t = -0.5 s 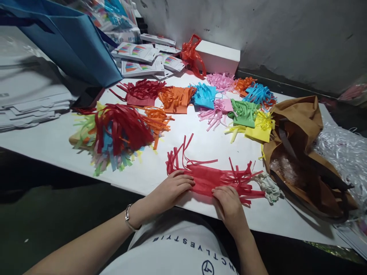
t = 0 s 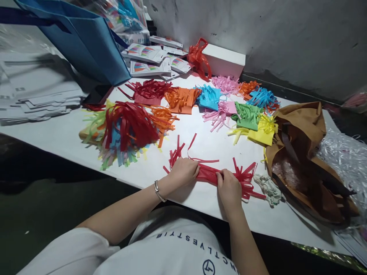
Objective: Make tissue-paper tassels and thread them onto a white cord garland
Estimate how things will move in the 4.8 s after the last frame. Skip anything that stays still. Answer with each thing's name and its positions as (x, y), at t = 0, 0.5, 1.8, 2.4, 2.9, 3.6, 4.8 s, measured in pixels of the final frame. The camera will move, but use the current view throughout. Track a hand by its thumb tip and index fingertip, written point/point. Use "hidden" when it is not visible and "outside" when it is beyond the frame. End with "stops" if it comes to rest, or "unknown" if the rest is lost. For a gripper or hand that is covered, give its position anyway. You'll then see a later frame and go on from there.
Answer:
left hand: (198, 166)/(193, 171) (198, 164)/(193, 168) (196, 168)/(191, 172) (201, 173)/(199, 168) (198, 173)/(195, 176) (196, 170)/(194, 171) (204, 176)/(201, 180)
right hand: (219, 171)/(218, 177) (210, 184)/(208, 176) (218, 176)/(219, 181) (211, 177)/(207, 179) (218, 180)/(217, 182) (211, 176)/(209, 179) (215, 181)/(212, 182)

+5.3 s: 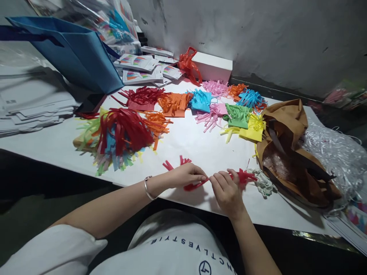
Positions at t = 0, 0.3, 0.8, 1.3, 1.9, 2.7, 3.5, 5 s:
red tissue-paper tassel: (208, 180) (207, 202) (240, 210) (262, 226) (272, 228) (230, 213) (223, 207) (218, 202)
left hand: (207, 179)/(206, 182) (223, 193)/(216, 193) (247, 197)/(248, 200) (274, 167)/(275, 170) (282, 168)/(278, 167) (221, 180)/(222, 176) (208, 184)/(207, 183) (214, 189)/(214, 189)
right hand: (213, 180)/(208, 179) (224, 190)/(221, 188) (250, 203)/(246, 196) (288, 227)/(273, 227) (292, 230)/(277, 228) (234, 207)/(227, 209) (224, 205)/(219, 205) (220, 198)/(216, 202)

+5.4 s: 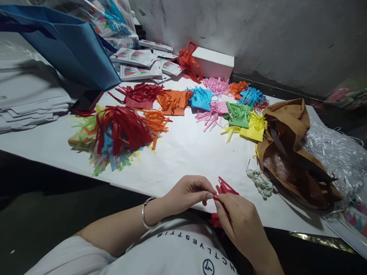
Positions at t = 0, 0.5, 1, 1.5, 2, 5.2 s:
red tissue-paper tassel: (218, 206) (216, 206) (213, 208) (207, 195) (119, 125) (122, 124)
left hand: (216, 197)/(216, 197) (216, 197)/(217, 200) (214, 195)/(214, 200) (188, 168)/(189, 173) (149, 126)/(149, 114) (182, 146)/(178, 149)
right hand: (220, 203)/(217, 210) (218, 202)/(213, 204) (216, 202)/(211, 198) (207, 193)/(209, 183) (213, 195)/(214, 187) (242, 187)/(233, 185)

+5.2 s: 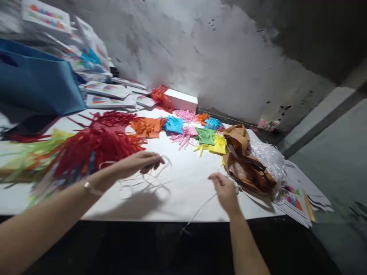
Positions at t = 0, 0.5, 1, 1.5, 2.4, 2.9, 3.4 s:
white cord: (148, 174) (127, 168) (124, 171) (142, 168) (144, 169) stops
left hand: (163, 157)/(157, 163) (140, 166)/(143, 167) (169, 201)/(174, 183) (183, 185)/(183, 195) (186, 196)/(188, 204) (183, 210)/(188, 215) (178, 212)/(189, 206)
right hand: (213, 179)/(207, 183) (225, 174)/(223, 178) (212, 198)/(214, 196) (212, 170)/(210, 174) (195, 199)/(194, 200) (194, 203)/(197, 206) (193, 206)/(196, 209)

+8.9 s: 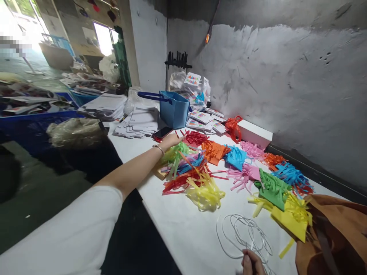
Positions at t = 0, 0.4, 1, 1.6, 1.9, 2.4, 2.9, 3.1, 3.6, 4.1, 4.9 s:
white cord: hidden (247, 239) (256, 245) (256, 244) (254, 240) (257, 239) (261, 244) (261, 247) (263, 245) (261, 243) (260, 243)
green tissue-paper tassel: (174, 153) (213, 183) (213, 198) (221, 225) (223, 228) (234, 247) outside outside outside outside outside
light green tissue-paper tassel: (171, 155) (208, 179) (204, 188) (205, 195) stops
left hand: (191, 137)/(188, 141) (207, 198)/(213, 199) (228, 229)/(230, 229) (219, 219)/(218, 219) (212, 224)/(217, 215) (205, 211)/(210, 204) outside/(247, 271) (231, 267)/(233, 270) (228, 263)/(224, 265) (221, 268)/(226, 270) (225, 262)/(226, 265)

